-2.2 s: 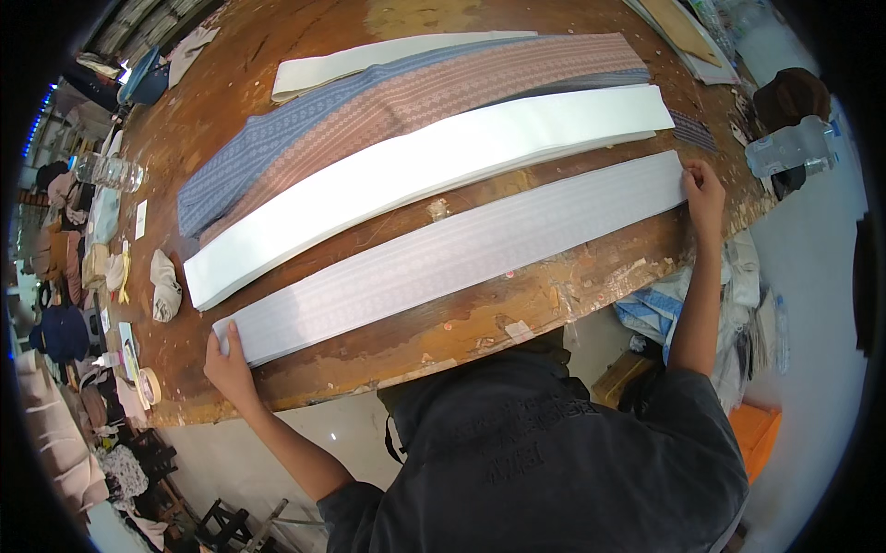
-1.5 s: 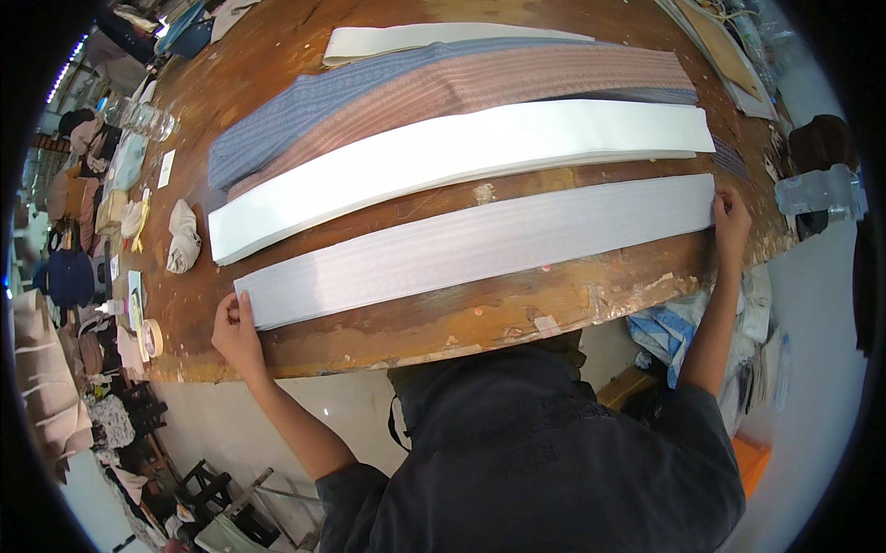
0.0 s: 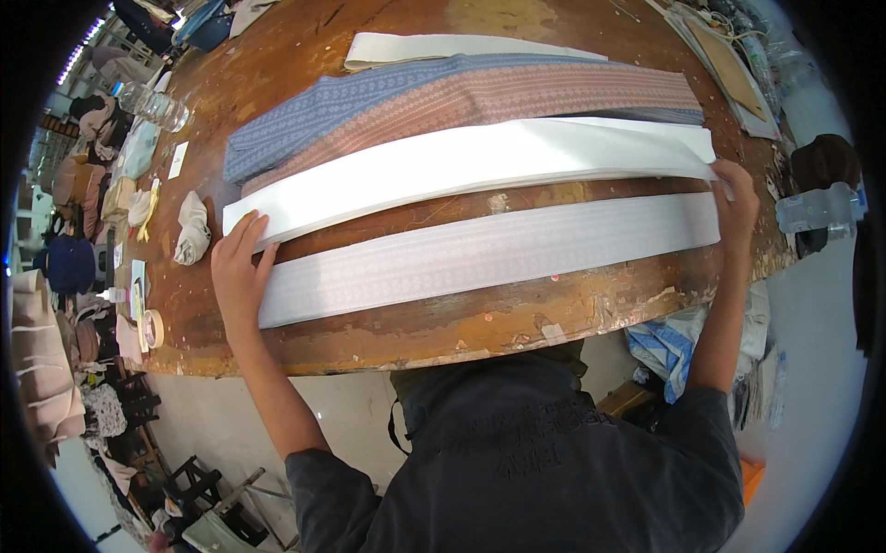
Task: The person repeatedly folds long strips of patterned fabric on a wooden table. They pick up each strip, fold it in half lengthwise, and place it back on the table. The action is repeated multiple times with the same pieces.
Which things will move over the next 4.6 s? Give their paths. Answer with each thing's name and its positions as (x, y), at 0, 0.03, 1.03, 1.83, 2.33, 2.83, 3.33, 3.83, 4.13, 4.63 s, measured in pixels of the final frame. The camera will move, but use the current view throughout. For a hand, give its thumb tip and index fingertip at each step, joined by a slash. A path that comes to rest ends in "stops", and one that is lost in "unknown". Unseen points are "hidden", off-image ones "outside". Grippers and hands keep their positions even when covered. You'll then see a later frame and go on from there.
thin white interfacing strip: (478, 152) (480, 149) (492, 240) (494, 246) (504, 244) (506, 243) (491, 245) stops
left hand: (269, 246)/(262, 219) (270, 246)/(261, 218) (217, 288)/(200, 267) (253, 288)/(234, 263) (252, 288)/(233, 263) (251, 288)/(233, 265) (250, 291)/(233, 267) (252, 290)/(236, 268) (235, 264)/(224, 247) (265, 233)/(261, 212)
right hand: (712, 179)/(710, 164) (722, 181)/(723, 166) (749, 206)/(754, 187) (708, 204)/(714, 187) (716, 212)/(722, 196) (717, 210)/(723, 197) (720, 208)/(723, 197) (720, 208)/(723, 198) (720, 176)/(725, 161) (671, 111)/(658, 87)

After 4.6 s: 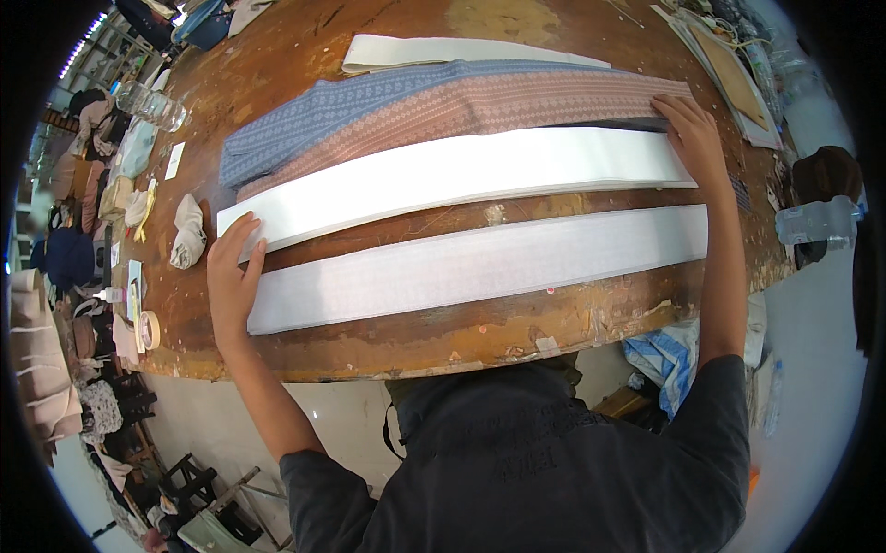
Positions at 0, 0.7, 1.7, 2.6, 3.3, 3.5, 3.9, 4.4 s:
pink patterned fabric strip with pale backing: (464, 105) (470, 104) (484, 153) (488, 247) (534, 310) (522, 309) (510, 368) (503, 347)
left hand: (260, 244)/(256, 223) (308, 227)/(291, 192) (210, 203)/(202, 191) (473, 330)/(467, 270) (495, 353)/(486, 328) (445, 351)/(436, 330) (382, 421)/(370, 390) (272, 390)/(256, 379)
right hand: (673, 124)/(660, 99) (681, 110)/(679, 91) (731, 182)/(732, 166) (587, 302)/(580, 289) (677, 280)/(679, 266) (725, 278)/(728, 267) (764, 302)/(760, 286) (768, 279)/(766, 267)

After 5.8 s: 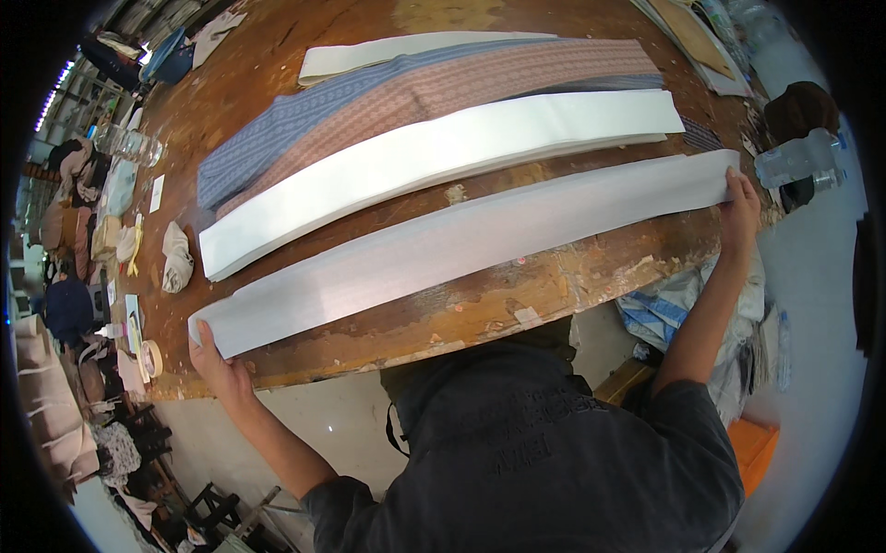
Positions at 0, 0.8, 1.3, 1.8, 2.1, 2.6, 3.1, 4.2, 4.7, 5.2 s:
pink patterned fabric strip with pale backing: (478, 234) (476, 237) (475, 235) (475, 234) (473, 238) (457, 241) (458, 241) (464, 240) (464, 240) hidden
thin white interfacing strip: (440, 147) (440, 147) (440, 147) (440, 147) (440, 147) (440, 147) (440, 147) (440, 147) (439, 145) (466, 245)
left hand: (200, 322)/(206, 315) (226, 301)/(227, 298) (232, 299)/(232, 302) (234, 301)/(234, 305) (232, 304)/(231, 312) (235, 306)/(236, 313) (236, 307)/(236, 314) (253, 261)/(250, 241) (233, 267)/(229, 257) (204, 314)/(189, 302)
right hand: (732, 170)/(726, 167) (695, 164)/(692, 168) (693, 171)/(692, 174) (692, 173)/(695, 175) (693, 173)/(695, 175) (695, 172)/(697, 175) (696, 171)/(699, 174) (643, 138)/(636, 119) (646, 137)/(642, 127) (710, 166)/(712, 150)

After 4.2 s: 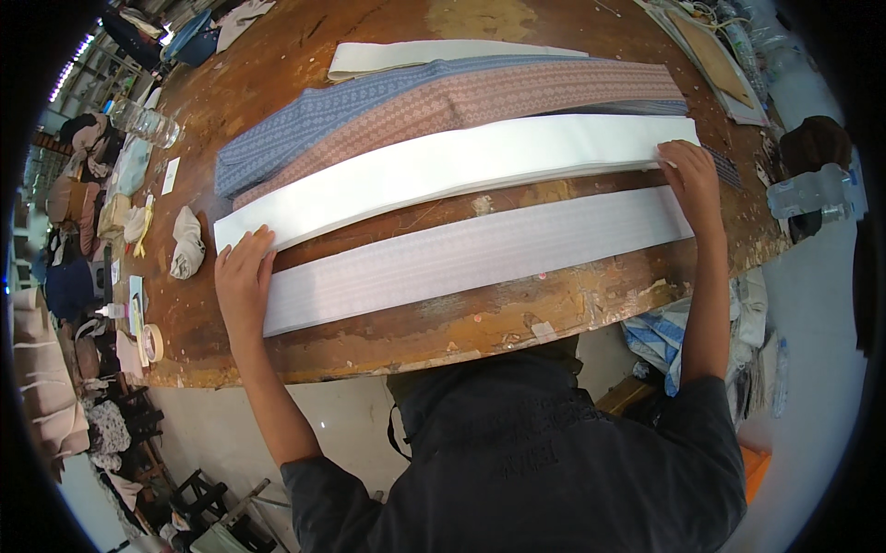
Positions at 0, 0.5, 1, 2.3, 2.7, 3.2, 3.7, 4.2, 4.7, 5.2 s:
thin white interfacing strip: (464, 155) (463, 153) (484, 254) (491, 249) (493, 250) (477, 254) stops
pink patterned fabric strip with pale backing: (451, 101) (451, 101) (451, 101) (451, 101) (451, 101) (451, 101) (451, 101) (451, 101) (451, 103) (462, 139)
left hand: (269, 253)/(267, 233) (247, 259)/(244, 248) (213, 304)/(199, 290) (262, 289)/(251, 272) (262, 288)/(251, 272) (246, 304)/(231, 280) (237, 296)/(227, 279) (251, 260)/(243, 243) (264, 259)/(256, 241) (462, 175)/(447, 134)
right hand: (665, 163)/(659, 144) (668, 163)/(665, 152) (726, 195)/(729, 179) (707, 209)/(711, 194) (707, 208)/(712, 196) (709, 205)/(712, 196) (716, 184)/(720, 175) (621, 102)/(611, 83) (626, 97)/(617, 82) (521, 205)/(505, 180)

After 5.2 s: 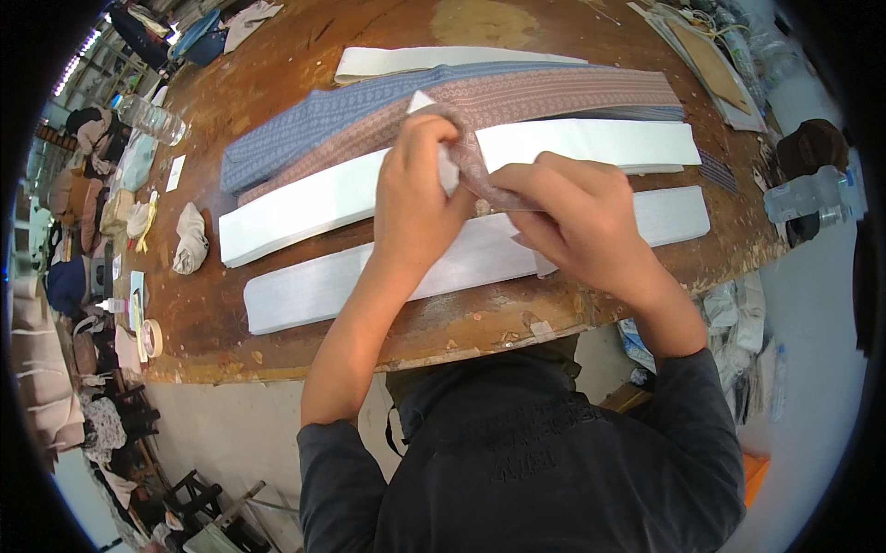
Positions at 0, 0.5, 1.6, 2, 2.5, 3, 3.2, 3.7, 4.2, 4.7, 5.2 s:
pink patterned fabric strip with pale backing: (464, 142) (453, 150) (481, 241) (495, 247) (487, 249) (485, 252) (492, 251) (496, 250) (492, 250) (480, 251) (482, 259)
left hand: (464, 175)/(450, 135) (257, 180)/(249, 157) (153, 306)/(154, 298) (211, 297)/(220, 299) (233, 294)/(235, 298) (243, 293)/(238, 298) (247, 292)/(241, 296) (250, 291)/(242, 294) (246, 295)/(242, 304) (246, 301)/(245, 312) (240, 270)/(229, 249)
right hand: (521, 203)/(506, 177) (629, 164)/(633, 147) (748, 214)/(746, 204) (733, 193)/(733, 189) (713, 188)/(715, 185) (703, 189)/(706, 185) (702, 194)/(705, 188) (703, 199)/(706, 193) (703, 199)/(705, 195) (705, 198)/(706, 194) (680, 176)/(678, 156)

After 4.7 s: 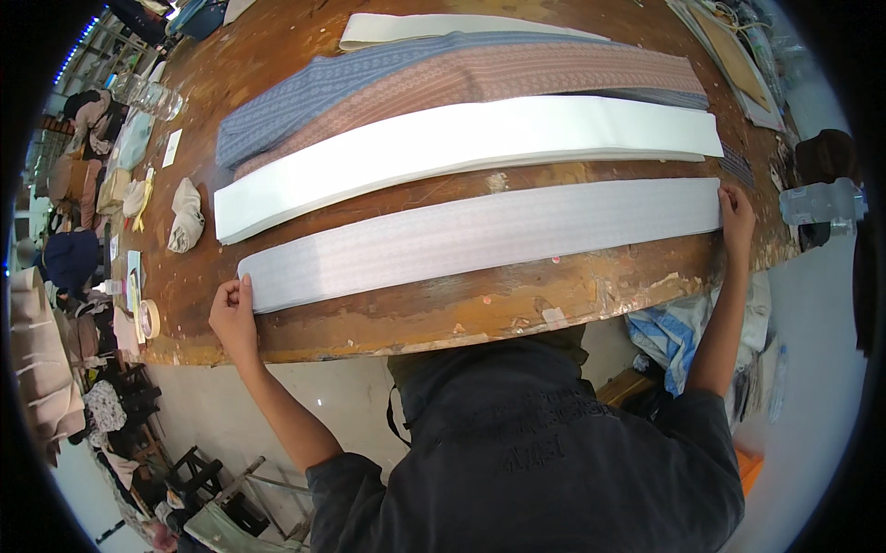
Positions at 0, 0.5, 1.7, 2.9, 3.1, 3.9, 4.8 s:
thin white interfacing strip: (476, 131) (476, 131) (495, 178) (494, 229) (496, 230) (501, 228) (487, 233)
left hand: (244, 278)/(243, 289) (236, 247)/(225, 226) (253, 231)/(253, 218) (256, 260)/(241, 243) (250, 271)/(237, 254) (249, 268)/(238, 250) (248, 281)/(234, 263)
right hand: (722, 191)/(723, 186) (700, 166)/(700, 145) (763, 202)/(764, 188) (710, 187)/(715, 177) (723, 201)/(726, 184) (724, 205)/(728, 191) (722, 208)/(719, 193)

